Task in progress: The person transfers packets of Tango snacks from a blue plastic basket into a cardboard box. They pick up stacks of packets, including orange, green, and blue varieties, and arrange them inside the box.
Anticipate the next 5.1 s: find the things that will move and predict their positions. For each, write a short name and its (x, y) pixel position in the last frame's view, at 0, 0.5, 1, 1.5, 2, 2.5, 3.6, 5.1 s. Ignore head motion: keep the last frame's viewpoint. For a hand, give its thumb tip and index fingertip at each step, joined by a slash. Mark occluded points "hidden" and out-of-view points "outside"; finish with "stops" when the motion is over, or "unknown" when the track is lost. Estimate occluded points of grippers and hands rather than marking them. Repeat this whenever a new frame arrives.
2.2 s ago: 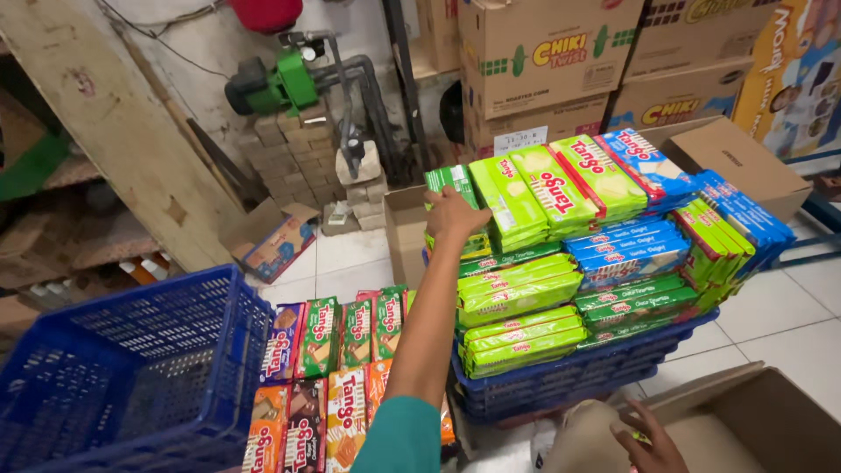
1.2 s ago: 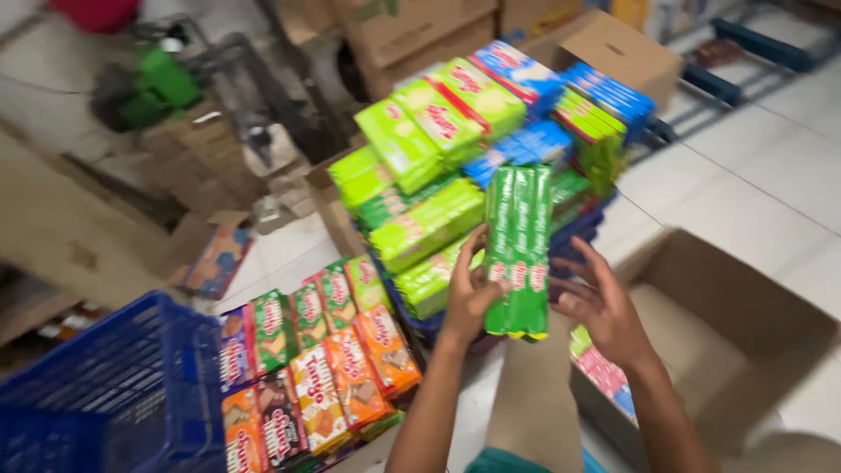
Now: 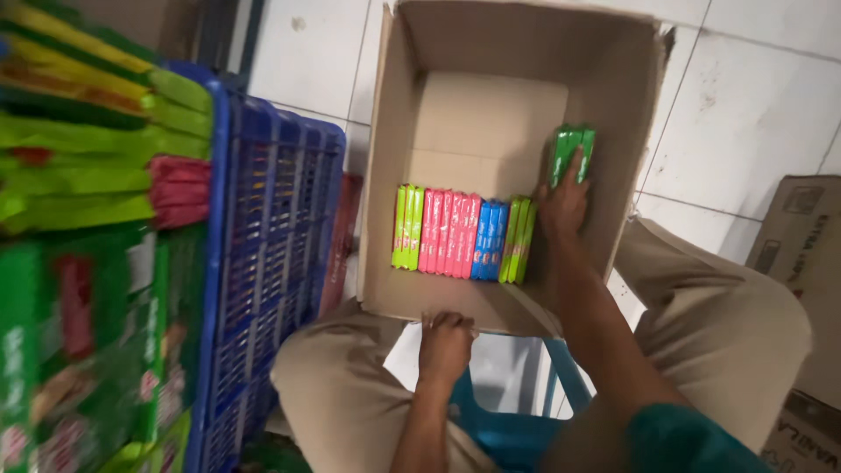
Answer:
dark green Tango packet stack: (570, 160) (552, 203) (551, 215) (546, 230) (550, 231) (552, 224) (541, 232) (541, 232)
left hand: (472, 340)/(474, 326) (466, 336)/(475, 330) (467, 335)/(477, 328) (467, 335)/(474, 326) (471, 329)/(478, 317) (469, 334)/(479, 325) (485, 334)/(491, 326) outside
right hand: (545, 192)/(583, 152) (531, 212)/(561, 187) (523, 248)/(527, 251) (551, 211)/(547, 190) (546, 185)/(563, 189) (525, 253)/(534, 255) (512, 254)/(523, 243) (386, 436)/(388, 419)

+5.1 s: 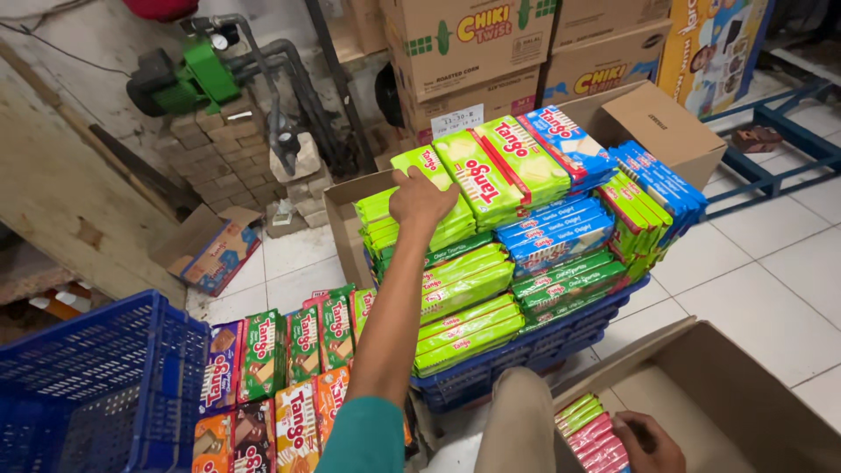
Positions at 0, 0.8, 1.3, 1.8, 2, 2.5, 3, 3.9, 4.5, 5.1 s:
lime green Tango packet stack: (428, 184) (411, 211) (628, 397) (672, 419) (663, 406) (649, 377) (633, 379) stops
red-striped lime Tango packet stack: (480, 173) (480, 173) (480, 173) hidden hidden hidden hidden (465, 163) (453, 169) (446, 179)
left hand: (459, 188)/(416, 182) (420, 224)/(385, 203) (620, 439)/(598, 364) (634, 405)/(636, 374) (597, 408)/(608, 378) (599, 398)/(612, 385) (604, 401)/(621, 378) (508, 181)/(495, 159) (495, 167)/(450, 158) (475, 169)/(419, 164)
right hand: (617, 425)/(616, 424) (652, 466)/(656, 459) (658, 464)/(676, 432) (666, 409)/(683, 429) (658, 390)/(683, 426) (627, 370)/(652, 384) (623, 383)/(641, 387) (591, 383)/(593, 368) (591, 378)/(593, 365) (607, 396)/(605, 378)

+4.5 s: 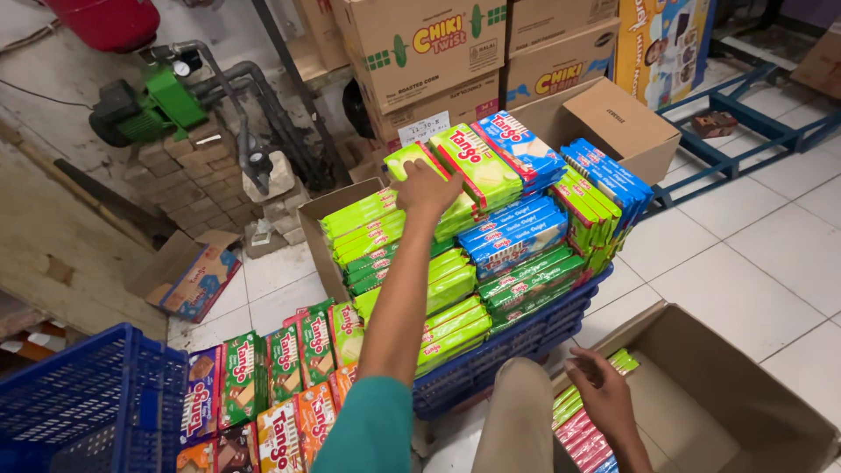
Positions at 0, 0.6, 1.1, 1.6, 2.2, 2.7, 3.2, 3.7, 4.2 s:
red-striped lime Tango packet stack: (423, 181) (417, 191) (437, 200) (640, 333) (668, 411) (643, 390) (642, 387) stops
left hand: (462, 177)/(419, 171) (443, 180)/(390, 179) (437, 202)/(410, 182) (643, 343)/(621, 287) (602, 392)/(598, 364) (607, 408)/(596, 361) (606, 409)/(596, 362) (617, 393)/(616, 368) (581, 328)/(588, 325)
right hand: (570, 371)/(571, 358) (586, 386)/(584, 370) (585, 374)/(587, 358) (662, 346)/(683, 325) (657, 397)/(692, 417) (632, 371)/(666, 396) (623, 377)/(664, 393) (624, 399)/(649, 398) (595, 397)/(610, 378)

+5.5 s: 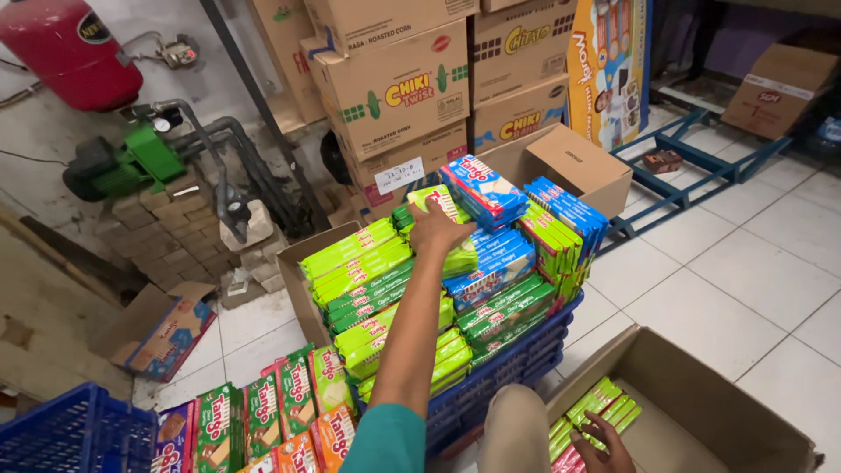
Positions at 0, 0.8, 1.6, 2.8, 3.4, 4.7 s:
lime green Tango packet stack: (440, 217) (601, 347) (662, 451) (640, 434) (634, 438) (634, 438)
blue Tango packet stack: (482, 188) (482, 188) (482, 188) (482, 188) (482, 188) (512, 177)
left hand: (478, 229)/(427, 204) (607, 374)/(584, 309) (619, 433)/(614, 407) (623, 427)/(621, 410) (608, 392)/(610, 385) (524, 174)/(496, 148)
right hand: (575, 436)/(587, 418) (640, 388)/(646, 360) (651, 428)/(685, 448) (632, 420)/(646, 428) (629, 425)/(627, 419) unknown

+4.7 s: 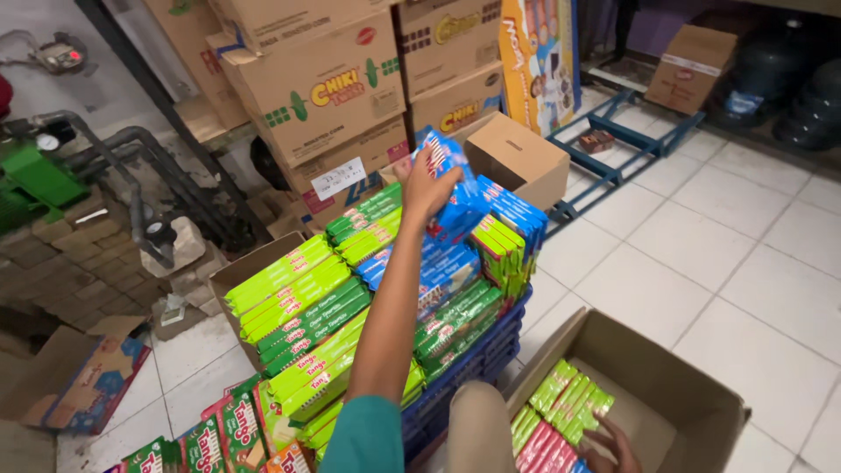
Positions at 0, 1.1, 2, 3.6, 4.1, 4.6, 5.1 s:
blue Tango packet stack: (449, 181) (632, 457) (619, 428) (603, 434) stops
blue Tango packet stack: (511, 213) (511, 213) (511, 213) (511, 213) (494, 198) (494, 198) (508, 194)
left hand: (460, 179)/(430, 150) (565, 415)/(565, 386) (569, 423)/(551, 392) (526, 237)/(521, 230) (543, 211)/(524, 202) (551, 212)/(521, 197) (563, 204)/(535, 190)

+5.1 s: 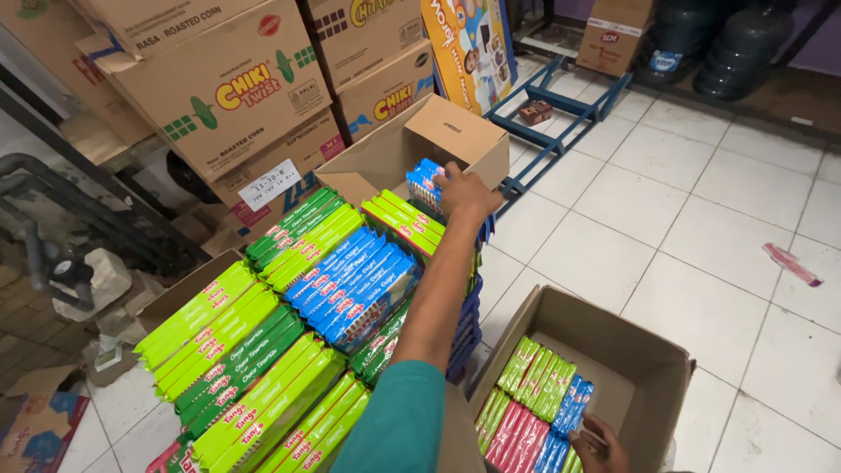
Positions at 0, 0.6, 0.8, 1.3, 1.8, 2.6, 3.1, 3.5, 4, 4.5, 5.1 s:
blue Tango packet stack: (444, 194) (575, 265) (604, 345) (629, 434) (617, 404) (609, 407) (600, 406) (595, 411) stops
left hand: (500, 200)/(472, 187) (567, 267)/(573, 241) (594, 370)/(604, 328) (554, 412)/(561, 381) (541, 432)/(542, 415) (538, 442)/(537, 427) (539, 444)/(538, 430) (544, 422)/(545, 410) (526, 421)/(525, 416) (444, 254)/(453, 230) (456, 222)/(419, 214)
right hand: (574, 438)/(586, 419) (658, 364)/(629, 340) (679, 363)/(634, 333) (617, 420)/(667, 417) (601, 401)/(628, 391) (594, 395)/(614, 394) (585, 398)/(600, 395) (567, 413)/(584, 402) (542, 424)/(553, 406) (541, 470)/(550, 447) (555, 449)/(567, 422)

